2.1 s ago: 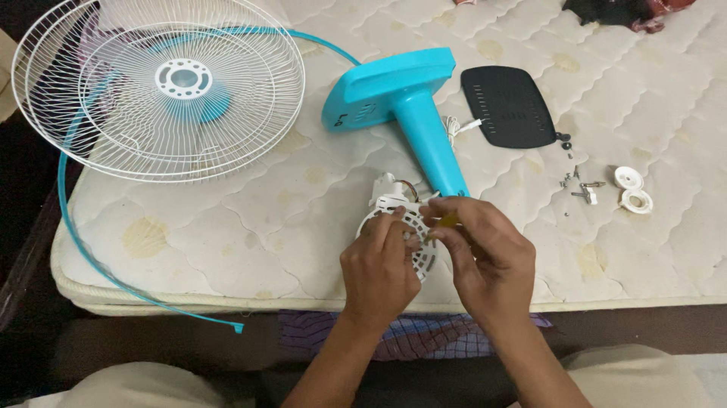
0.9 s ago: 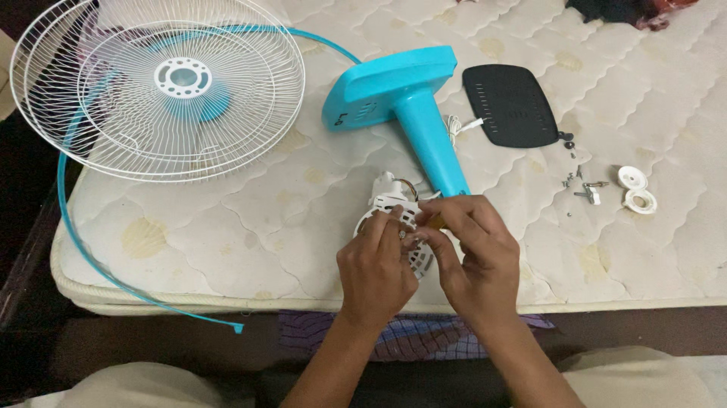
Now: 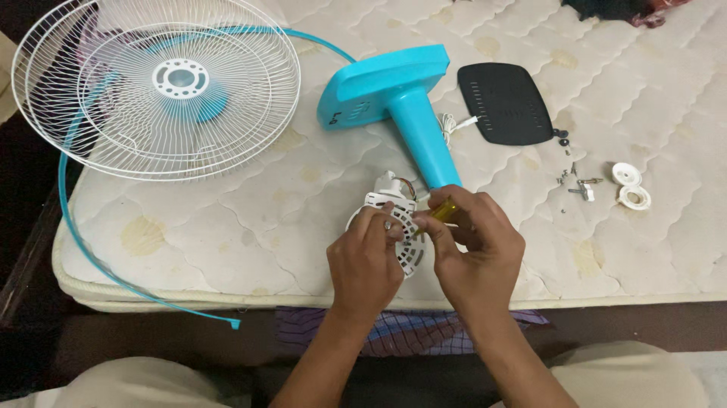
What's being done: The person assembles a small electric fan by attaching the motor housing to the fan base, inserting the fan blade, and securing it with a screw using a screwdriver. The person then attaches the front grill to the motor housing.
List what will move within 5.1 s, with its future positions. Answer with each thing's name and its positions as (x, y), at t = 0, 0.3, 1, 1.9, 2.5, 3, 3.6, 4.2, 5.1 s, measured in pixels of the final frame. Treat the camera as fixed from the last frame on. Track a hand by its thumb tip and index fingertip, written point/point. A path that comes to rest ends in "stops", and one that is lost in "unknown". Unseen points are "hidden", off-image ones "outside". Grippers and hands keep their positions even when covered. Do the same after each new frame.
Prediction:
white fan motor housing: (391, 232) (396, 237) (394, 246) (391, 202) (388, 214) (396, 215) (391, 220) (367, 221) (384, 221)
yellow-handled screwdriver: (441, 213) (491, 208) (576, 226) (574, 188) (578, 183) (544, 193) (473, 253) (452, 261) (440, 237)
left hand: (391, 233)/(396, 213) (398, 228)/(396, 221) (394, 244)/(387, 236) (385, 190)/(375, 185) (417, 265)/(379, 201) (423, 265)/(374, 193) (419, 268)/(359, 208) (374, 223)/(367, 212) (395, 222)/(382, 219)
right hand: (422, 217)/(435, 187) (486, 202)/(521, 170) (557, 221)/(564, 215) (564, 183)/(572, 184) (563, 178)/(570, 183) (521, 180)/(513, 184) (451, 239)/(438, 242) (427, 247)/(417, 251) (417, 230)/(408, 231)

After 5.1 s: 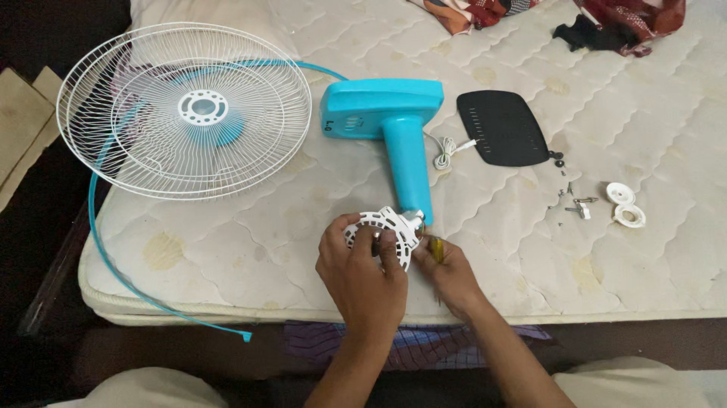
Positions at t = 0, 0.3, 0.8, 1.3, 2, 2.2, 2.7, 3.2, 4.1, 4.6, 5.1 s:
white fan motor housing: (381, 236) (382, 239) (377, 243) (386, 250) (384, 244) (383, 248) (376, 258) (378, 258) (376, 252) (378, 255) (382, 256)
yellow-handled screwdriver: (437, 253) (463, 240) (478, 249) (467, 241) (453, 240) (448, 246) (443, 258) (442, 259) (441, 252) stops
small metal screw: hidden hidden hidden hidden (421, 242) (416, 240) (409, 251) (409, 251) (402, 243) (403, 240) (406, 240)
left hand: (390, 237)/(379, 234) (380, 231)/(375, 230) (375, 229)/(370, 222) (385, 243)/(387, 232) (402, 237)/(374, 232) (399, 246)/(373, 240) (393, 256)/(360, 264) (384, 252)/(382, 255) (379, 248)/(380, 253) (376, 259)/(385, 257) (380, 263)/(386, 262)
right hand: (415, 247)/(407, 247) (442, 232)/(437, 239) (454, 231)/(447, 230) (446, 230)/(435, 235) (428, 232)/(426, 235) (420, 239)/(416, 240) (414, 250)/(411, 250) (414, 251)/(411, 247) (409, 244)/(407, 237) stops

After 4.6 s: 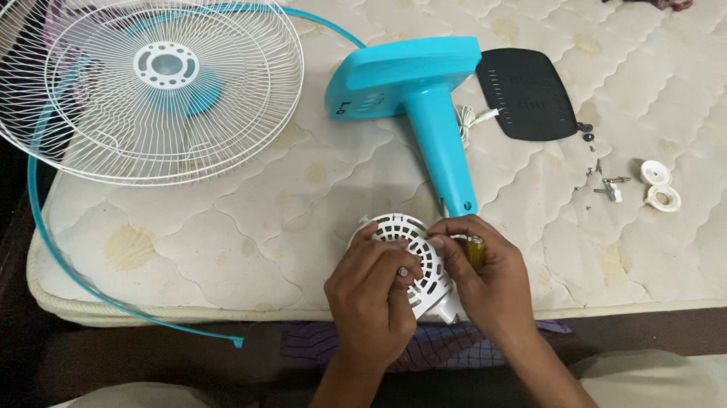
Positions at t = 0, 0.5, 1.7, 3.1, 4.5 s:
yellow-handled screwdriver: (476, 252) (478, 253) (470, 257) (460, 260) (455, 263)
small metal screw: (426, 238) (429, 237) (423, 242) (414, 257) (410, 269)
left hand: (399, 268)/(412, 266) (405, 274)/(414, 274) (409, 284)/(413, 278) (408, 293)/(417, 286) (417, 299)/(425, 290)
right hand: (436, 241)/(431, 234) (438, 242)/(434, 235) (431, 245)/(430, 238) (428, 258)/(426, 244) (426, 267)/(433, 265)

